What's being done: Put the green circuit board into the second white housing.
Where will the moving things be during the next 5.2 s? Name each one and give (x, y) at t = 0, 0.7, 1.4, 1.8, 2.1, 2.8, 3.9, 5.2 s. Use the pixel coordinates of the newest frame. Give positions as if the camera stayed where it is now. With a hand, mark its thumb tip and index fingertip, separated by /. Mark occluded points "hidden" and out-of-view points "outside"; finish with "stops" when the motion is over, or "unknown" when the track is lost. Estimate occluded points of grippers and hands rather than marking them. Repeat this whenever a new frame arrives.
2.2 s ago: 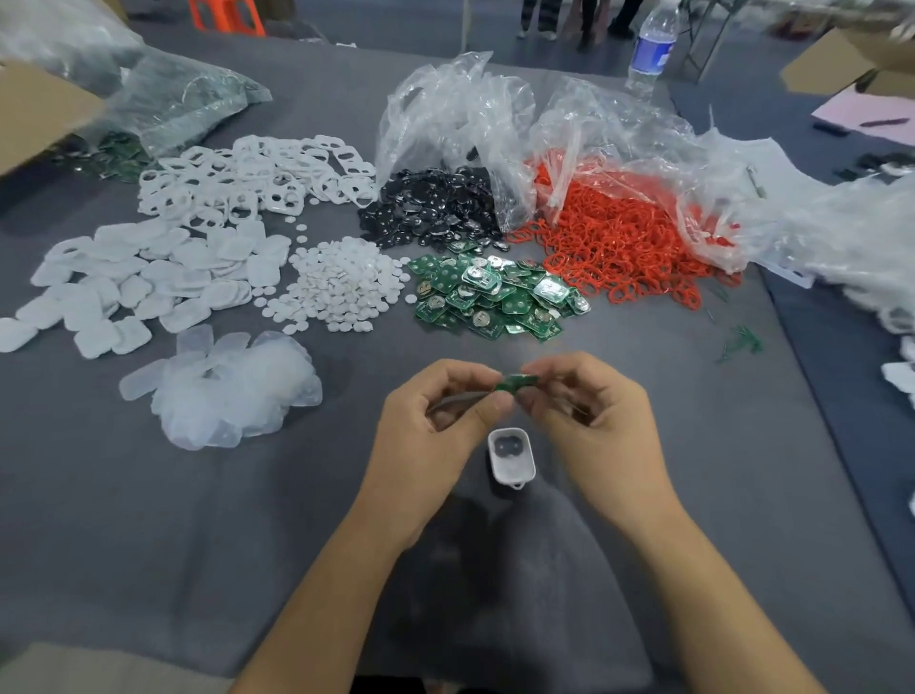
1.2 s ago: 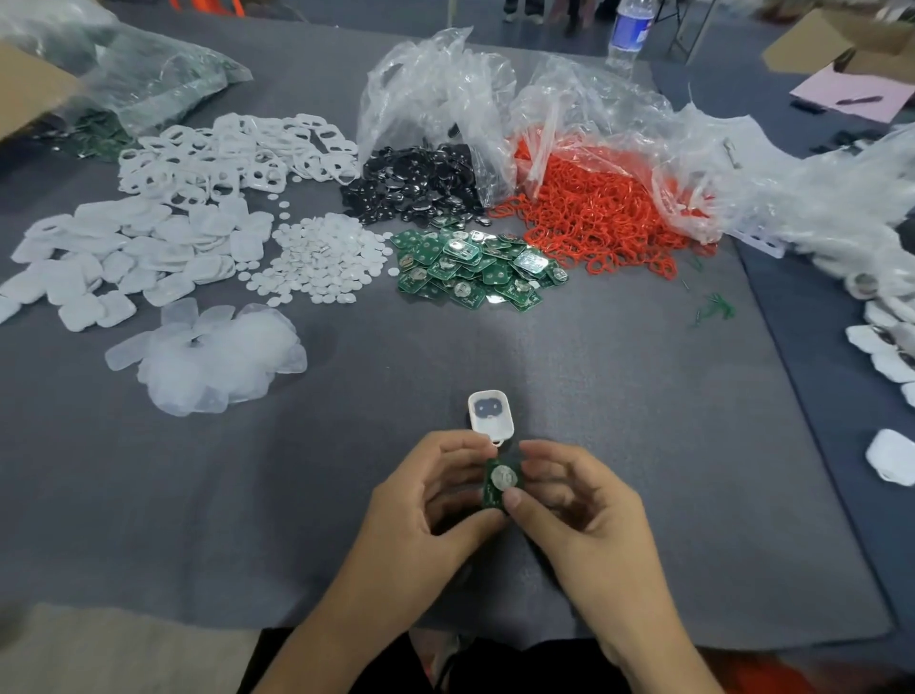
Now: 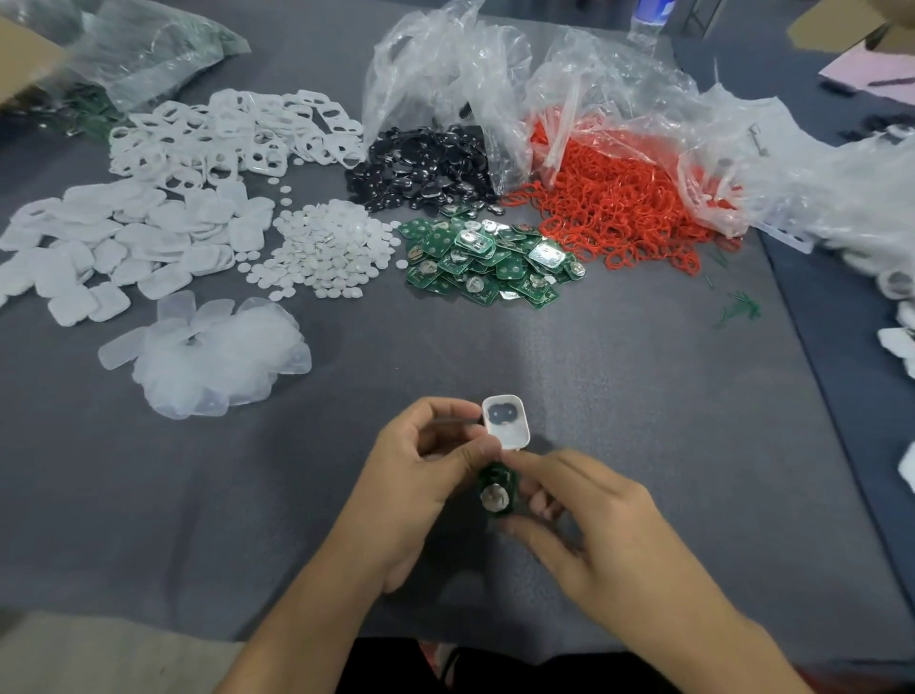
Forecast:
green circuit board: (496, 489) (505, 420) stops
left hand: (498, 450)/(487, 419) (513, 447)/(486, 351) (503, 445)/(486, 360) (504, 446)/(487, 367) stops
right hand: (503, 522)/(493, 455) (515, 447)/(506, 392) (514, 437)/(508, 414) stops

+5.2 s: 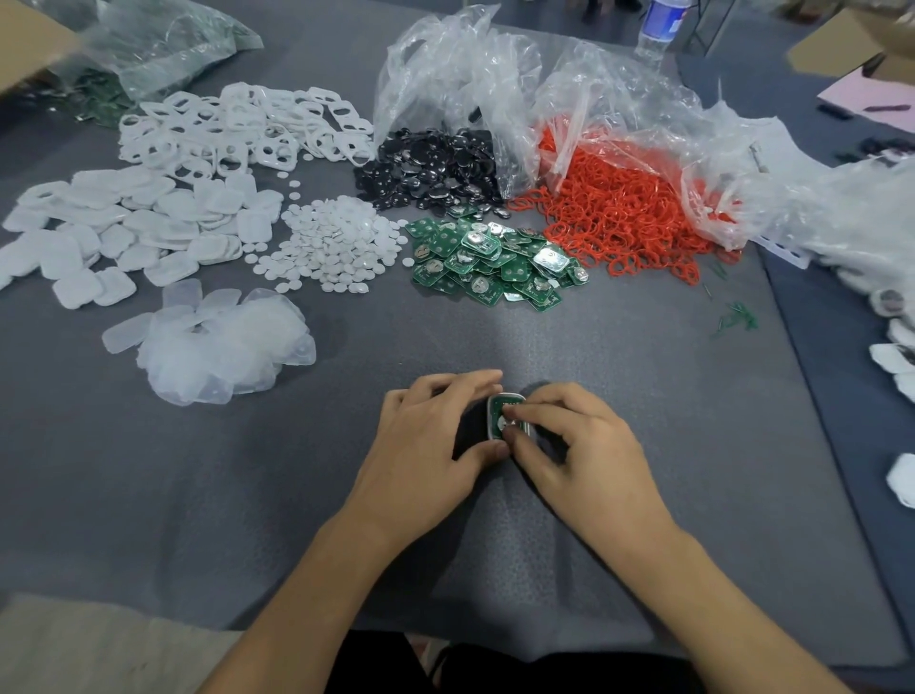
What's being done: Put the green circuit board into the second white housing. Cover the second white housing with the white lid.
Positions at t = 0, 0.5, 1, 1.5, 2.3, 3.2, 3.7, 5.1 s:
white plastic lid: (113, 286) (113, 286) (113, 286) (113, 286) (65, 258) (483, 410) (498, 418) (527, 438)
left hand: (503, 442)/(495, 371) (507, 446)/(497, 370) (493, 412)/(481, 362) (191, 310)/(193, 286) (25, 265)/(13, 239) (462, 399)/(481, 372) (484, 404)/(492, 381) (530, 476)/(498, 386)
right hand: (513, 431)/(508, 413) (517, 435)/(510, 410) (516, 416)/(510, 382) (221, 323)/(187, 310) (62, 258)/(39, 222) (490, 444)/(492, 384) (505, 459)/(528, 415) (537, 471)/(524, 400)

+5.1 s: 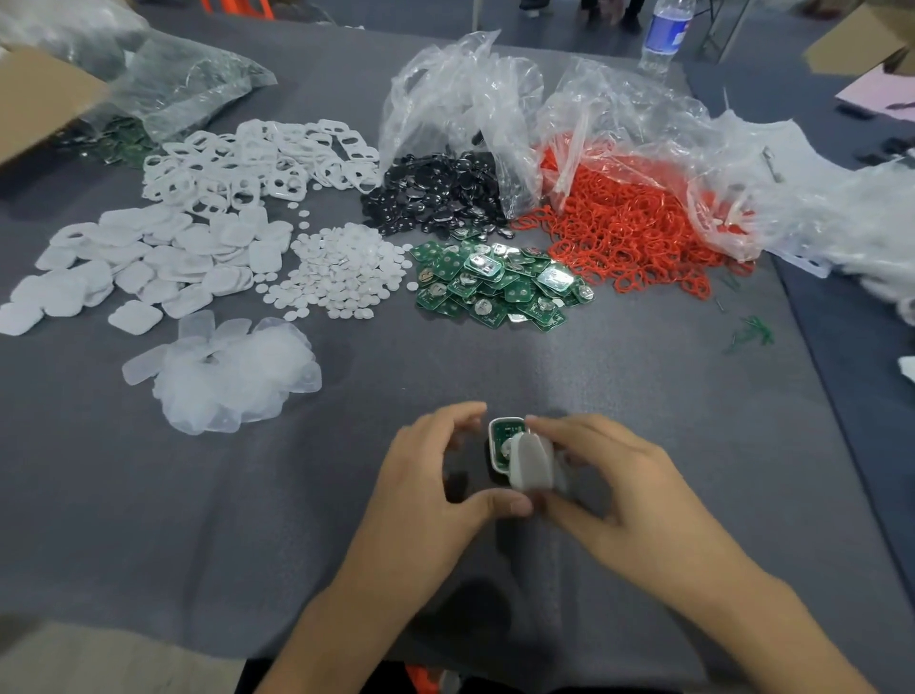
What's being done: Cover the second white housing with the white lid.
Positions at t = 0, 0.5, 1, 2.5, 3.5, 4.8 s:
white plastic housing with dark insert: (508, 445) (508, 445) (497, 444) (524, 457) (520, 459) (515, 472)
white plastic lid: (530, 464) (513, 443) (511, 443) (523, 446) (519, 449) (513, 462)
left hand: (531, 505)/(497, 412) (518, 485)/(485, 363) (504, 473)/(492, 377) (525, 465)/(517, 429) (512, 444)/(513, 420) (508, 467)/(504, 443)
right hand: (539, 499)/(524, 426) (521, 478)/(509, 424) (517, 475)/(505, 426) (525, 458)/(525, 427) (526, 450)/(526, 421) (525, 463)/(529, 454)

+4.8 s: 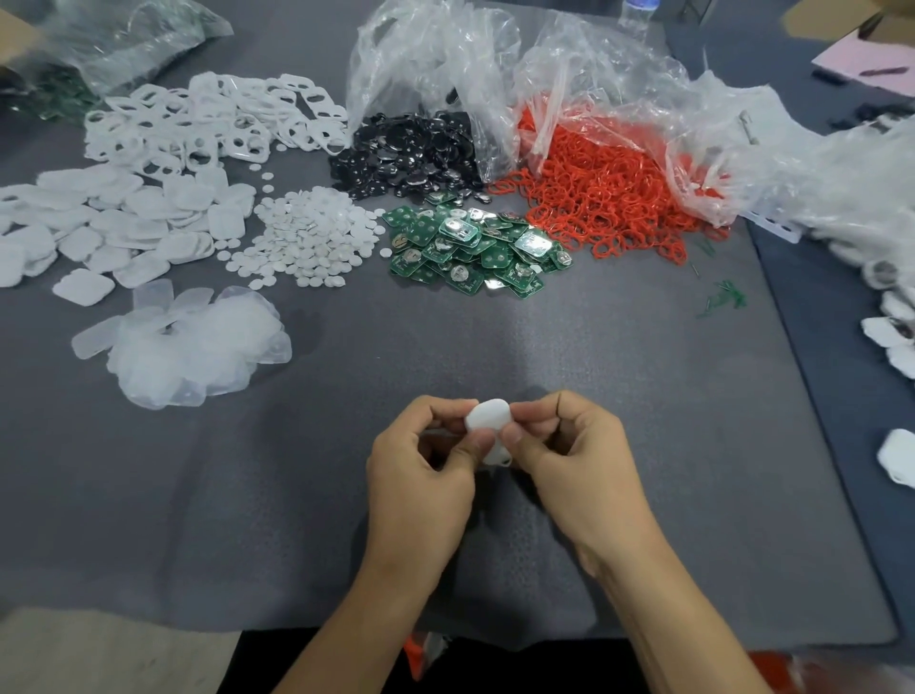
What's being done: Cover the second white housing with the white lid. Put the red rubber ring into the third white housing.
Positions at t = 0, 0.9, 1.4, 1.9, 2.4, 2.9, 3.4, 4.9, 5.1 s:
white plastic housing with dark insert: (492, 436) (761, 411) (829, 462) (805, 431) (783, 360) (790, 364) hidden hidden (780, 360)
white plastic lid: (489, 425) (760, 406) (828, 459) (806, 428) (780, 356) (789, 361) hidden hidden (780, 358)
white plastic housing with two holes: hidden hidden hidden hidden hidden hidden hidden (359, 212) (408, 309)
left hand: (485, 433)/(480, 408) (730, 404)/(755, 383) (783, 462)/(826, 434) (613, 423)/(655, 413) (762, 411)/(809, 381) (762, 412)/(794, 365) (476, 379)/(516, 300) (344, 209)/(340, 181) (401, 316)/(392, 287)
right hand: (502, 428)/(506, 418) (760, 411)/(788, 387) (802, 453)/(844, 440) (772, 421)/(780, 403) (799, 373)/(785, 350) (802, 375)/(797, 352) (490, 361)/(470, 292) (368, 200)/(341, 183) (415, 317)/(401, 292)

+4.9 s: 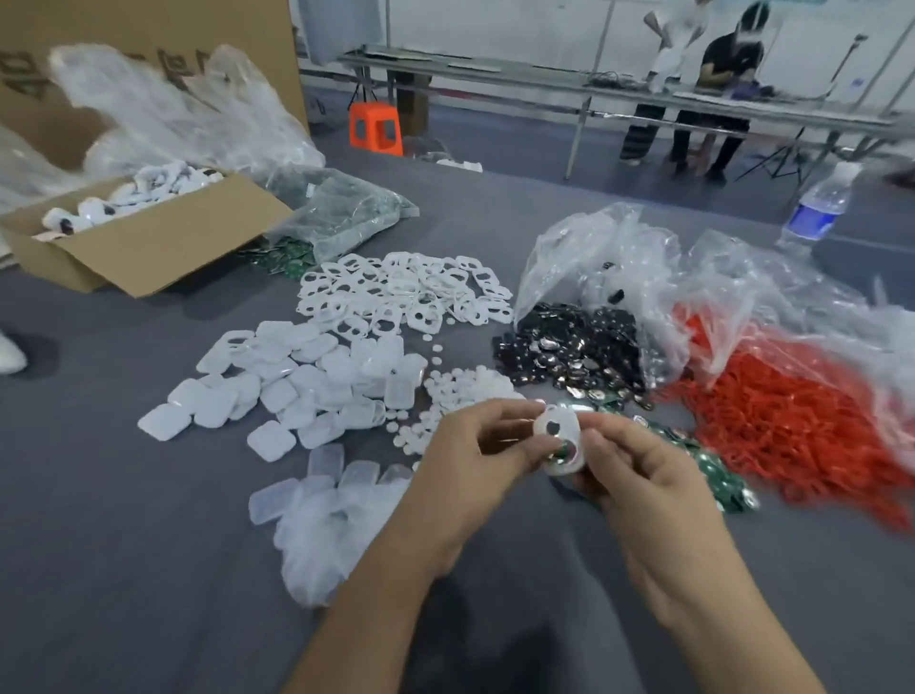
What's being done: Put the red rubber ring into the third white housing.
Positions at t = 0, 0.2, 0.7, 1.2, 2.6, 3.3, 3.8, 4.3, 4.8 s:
white plastic housing with two holes: (558, 439) (610, 574) outside outside outside stops
red rubber ring: hidden hidden hidden hidden (850, 543) outside outside outside outside
left hand: (550, 441)/(550, 412) (608, 589)/(609, 559) outside outside (820, 544)/(843, 533) outside outside outside outside
right hand: (579, 439)/(558, 422) (636, 609)/(630, 580) outside outside (871, 564)/(859, 544) outside/(767, 690) outside outside outside

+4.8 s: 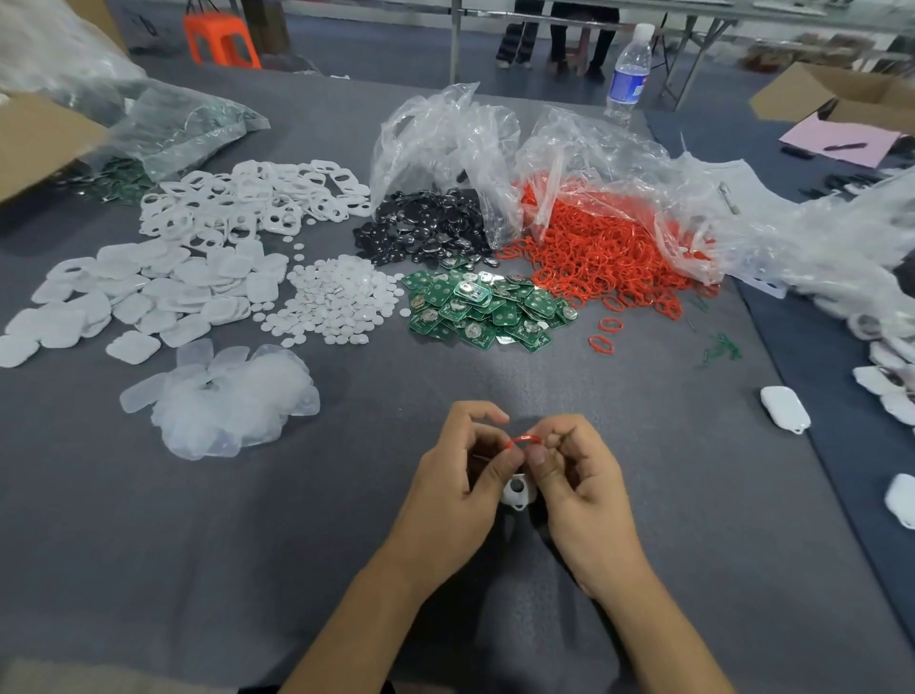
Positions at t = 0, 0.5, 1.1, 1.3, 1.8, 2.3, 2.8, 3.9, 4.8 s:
red rubber ring: (523, 439) (514, 447) (523, 426) (525, 432) (520, 456) (512, 462) stops
left hand: (519, 450)/(509, 422) (504, 427)/(492, 409) (516, 426)/(513, 415) (527, 441)/(514, 424) (519, 468)/(509, 439) (539, 514)/(496, 406) (531, 517)/(501, 443) (532, 509)/(508, 460) (534, 515)/(505, 452)
right hand: (528, 447)/(525, 449) (522, 454)/(506, 433) (529, 453)/(517, 399) (537, 453)/(516, 411) (530, 471)/(520, 450) (523, 474)/(509, 461) (510, 478)/(494, 457) (517, 476)/(510, 461) (521, 454)/(510, 457)

